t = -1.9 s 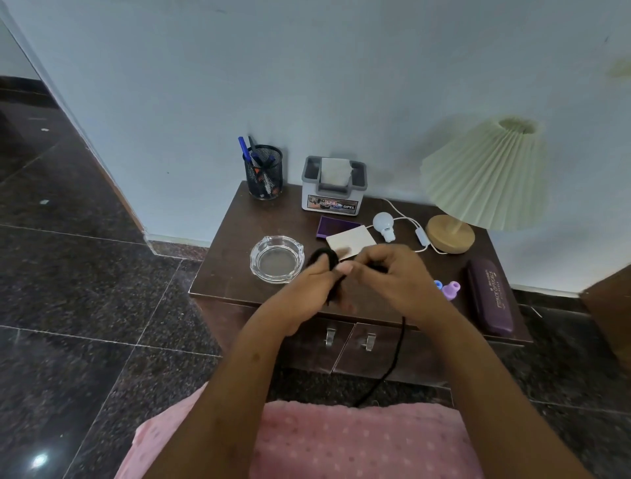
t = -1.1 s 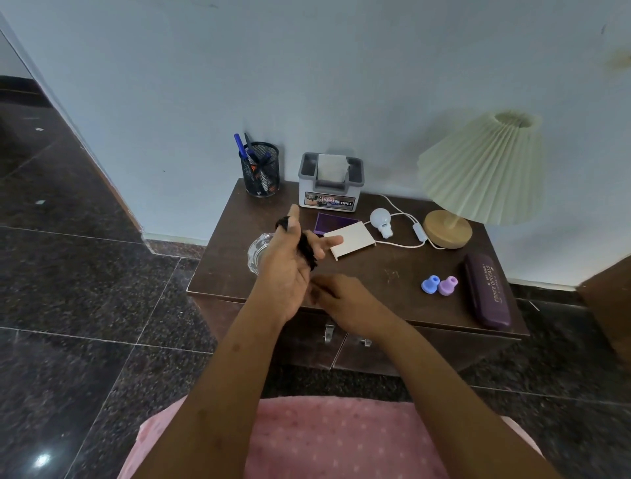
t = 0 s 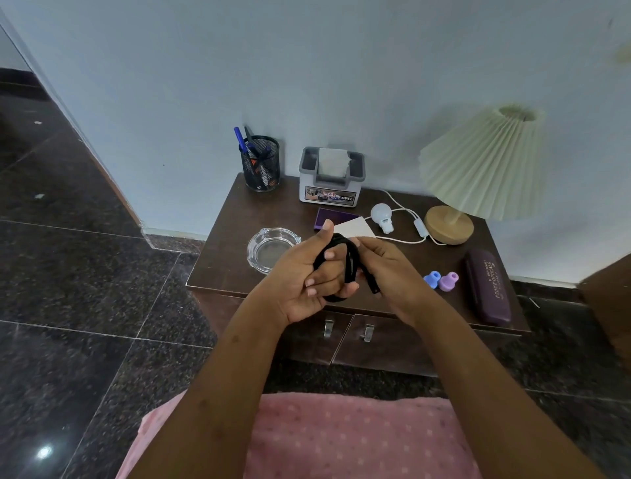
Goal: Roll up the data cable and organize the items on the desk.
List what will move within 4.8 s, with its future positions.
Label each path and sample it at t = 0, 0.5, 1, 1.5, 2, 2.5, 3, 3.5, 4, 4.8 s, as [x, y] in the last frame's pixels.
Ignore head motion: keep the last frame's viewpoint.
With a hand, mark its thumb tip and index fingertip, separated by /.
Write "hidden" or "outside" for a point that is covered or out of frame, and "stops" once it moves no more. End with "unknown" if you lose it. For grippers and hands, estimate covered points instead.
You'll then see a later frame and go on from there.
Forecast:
black data cable: [340, 265] [336, 264] [329, 265] [331, 270] [356, 274] [352, 269] [346, 258] [341, 256] [348, 255] [337, 252]
left hand: [332, 221]/[332, 261] [328, 217]/[325, 258] [320, 217]/[329, 243] [323, 220]/[334, 253] [351, 236]/[348, 261] [337, 232]/[349, 251] [333, 223]/[340, 244] [325, 221]/[341, 240] [327, 224]/[338, 244] [333, 225]/[338, 234]
right hand: [350, 240]/[330, 247] [336, 257]/[328, 256] [337, 277]/[331, 262] [339, 235]/[330, 230] [393, 226]/[365, 240] [357, 232]/[341, 254] [347, 256]/[344, 234] [338, 254]/[341, 220] [371, 218]/[343, 225] [340, 239]/[323, 248]

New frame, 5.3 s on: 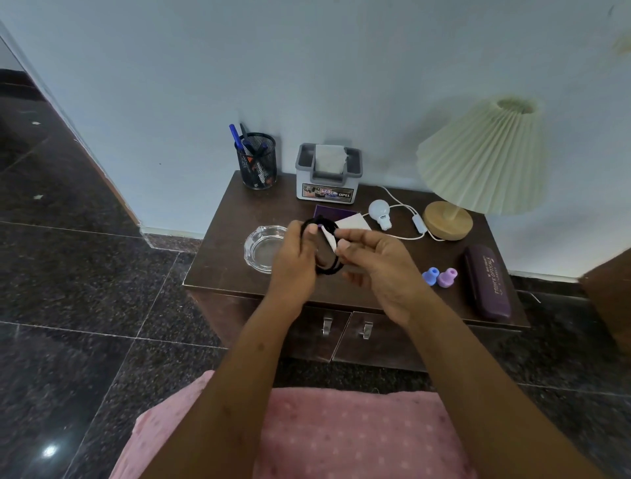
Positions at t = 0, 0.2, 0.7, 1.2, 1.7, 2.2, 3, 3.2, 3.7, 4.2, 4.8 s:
black data cable: [322, 247] [323, 242] [333, 261] [343, 268] [346, 272] [340, 269] [341, 259] [346, 265] [332, 260] [388, 262] [381, 269]
left hand: [309, 223]/[318, 238] [305, 218]/[315, 232] [327, 233]/[328, 242] [351, 240]/[351, 250] [362, 249]/[360, 259] [338, 235]/[334, 242] [329, 241]/[347, 228] [333, 247]/[347, 243] [318, 244]/[327, 243] [380, 284]/[371, 254] [384, 307]/[377, 268]
right hand: [338, 245]/[332, 231] [349, 238]/[348, 217] [350, 248]/[342, 236] [364, 230]/[358, 218] [372, 229]/[363, 211] [336, 238]/[320, 255] [341, 248]/[332, 247] [344, 240]/[336, 254] [332, 252]/[331, 231] [392, 265]/[397, 246] [381, 269]/[380, 243]

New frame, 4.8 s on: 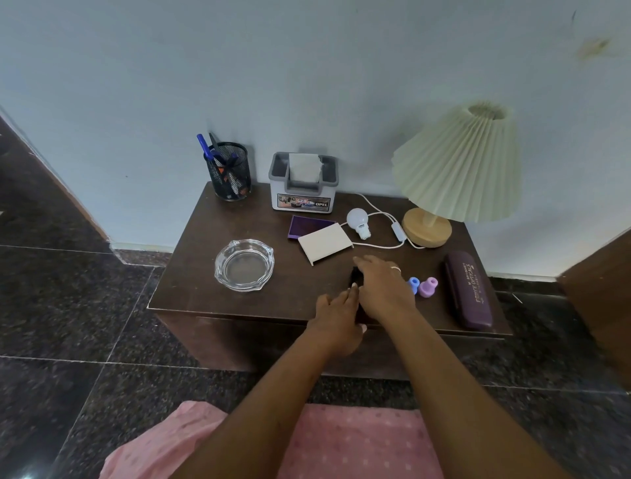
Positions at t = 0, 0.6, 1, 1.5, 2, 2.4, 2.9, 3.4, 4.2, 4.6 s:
small white notebook: [324, 243] [305, 240] [295, 230] [283, 220] [233, 206] [268, 232] [275, 229] [293, 227] [296, 219] [298, 244]
small purple notebook: [308, 226] [308, 226] [308, 226] [302, 228] [294, 231] [308, 251] [296, 251] [301, 247] [304, 224] [319, 239]
left hand: [364, 322]/[357, 280] [302, 274]/[293, 258] [296, 271]/[289, 261] [296, 270]/[288, 261] [262, 211]/[295, 214] [284, 224]/[328, 228] [275, 219]/[309, 215] [290, 216]/[314, 203] [313, 229]/[314, 209] [323, 248]/[329, 232]
right hand: [360, 281]/[358, 254] [333, 259]/[313, 222] [310, 252]/[312, 219] [297, 243]/[309, 215] [268, 223]/[285, 211] [294, 245]/[328, 224] [288, 240]/[311, 246] [322, 226]/[317, 224] [326, 223]/[327, 219] [333, 226]/[324, 216]

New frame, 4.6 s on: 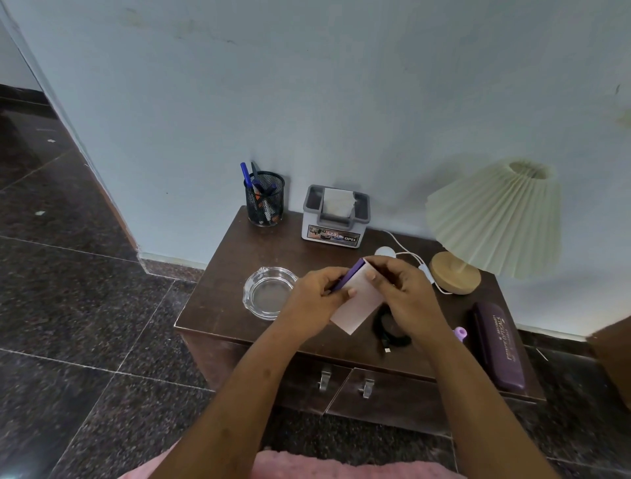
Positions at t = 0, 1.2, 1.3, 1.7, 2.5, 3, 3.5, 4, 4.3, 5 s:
small white notebook: [359, 297] [351, 263] [350, 263] [348, 277] [347, 285] [348, 284] [342, 290] [341, 310] stops
small purple notebook: [349, 276] [354, 243] [353, 243] [348, 260] [347, 263] [348, 262] [341, 271] [333, 294] [331, 298] [324, 306]
left hand: [356, 287]/[362, 272] [327, 257]/[332, 250] [327, 257]/[332, 249] [333, 282]/[326, 261] [329, 281]/[326, 276] [329, 278]/[325, 273] [326, 286]/[322, 285] [327, 325]/[319, 300] [336, 326]/[319, 309] [334, 351]/[320, 328]
right hand: [368, 267]/[360, 256] [368, 272]/[372, 244] [369, 271]/[373, 242] [361, 299]/[369, 258] [371, 278]/[367, 270] [369, 281]/[363, 271] [362, 288]/[359, 281] [358, 312]/[351, 282] [356, 313]/[345, 292] [369, 343]/[355, 333]

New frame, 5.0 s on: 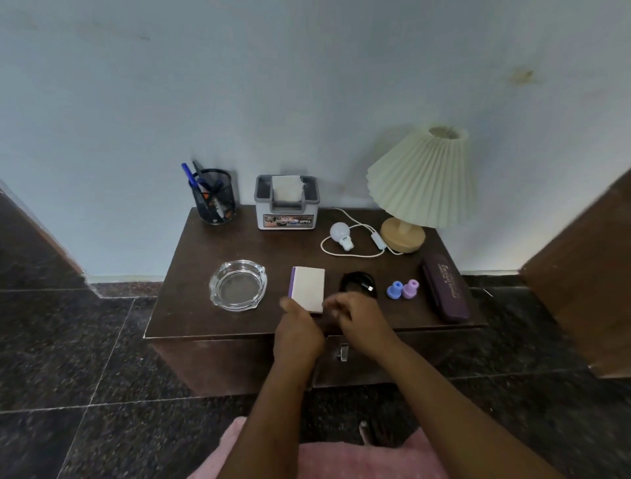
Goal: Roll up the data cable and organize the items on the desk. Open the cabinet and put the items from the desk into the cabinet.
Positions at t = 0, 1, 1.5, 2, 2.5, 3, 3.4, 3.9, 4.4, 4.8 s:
brown cabinet door with metal handle: [394, 358] [394, 358] [395, 361] [414, 389] [456, 401] [482, 421] [477, 429] stops
brown cabinet door with metal handle: [242, 365] [242, 365] [242, 365] [242, 365] [242, 365] [242, 365] [242, 365] [242, 365] [236, 387] [189, 430]
left hand: [306, 324]/[290, 307] [341, 374]/[333, 350] [332, 373]/[326, 334] [347, 422]/[363, 416] outside [475, 463]/[473, 414] [389, 370]/[388, 348] [298, 352]/[295, 352] [296, 355]/[258, 377] [216, 454]/[197, 445]
right hand: [336, 310]/[322, 304] [336, 358]/[336, 356] [336, 354]/[337, 360] [387, 382]/[426, 375] [463, 436]/[498, 393] [518, 434]/[533, 402] [426, 347]/[418, 328] [315, 360]/[317, 333] [322, 371]/[315, 371] outside

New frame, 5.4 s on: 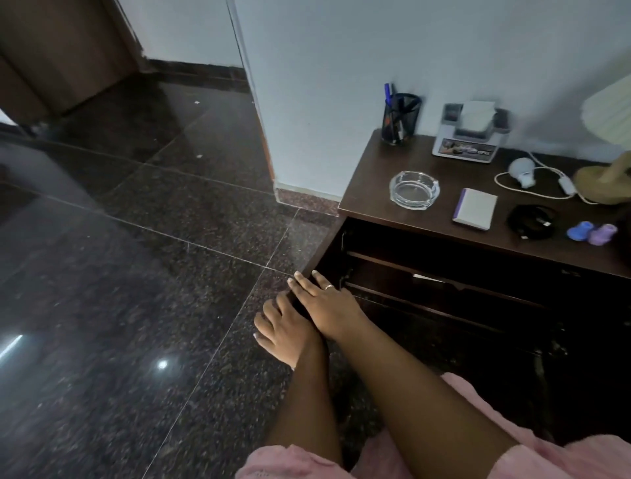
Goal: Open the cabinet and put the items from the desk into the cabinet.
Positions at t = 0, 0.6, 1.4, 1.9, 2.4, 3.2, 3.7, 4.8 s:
small white notebook: [477, 209] [477, 209] [477, 209] [477, 209] [477, 209] [477, 209] [477, 209] [420, 289]
small purple notebook: [460, 205] [460, 205] [460, 205] [460, 205] [460, 205] [460, 205] [460, 205] [405, 282]
clear glass ashtray: [414, 190] [414, 190] [414, 190] [395, 218] [378, 273] [380, 243] [392, 237] [392, 237]
left hand: [290, 310]/[279, 295] [309, 290]/[285, 258] [386, 237]/[380, 224] [373, 230]/[376, 231] [356, 263]/[359, 265] [366, 245]/[364, 247] [427, 193]/[438, 179] [407, 298]/[402, 285]
right hand: [305, 301]/[289, 274] [341, 288]/[329, 249] [422, 198]/[423, 212] [417, 225]/[408, 216] [395, 277]/[384, 275] [391, 252]/[396, 246] [488, 199]/[469, 189] [430, 296]/[433, 280]

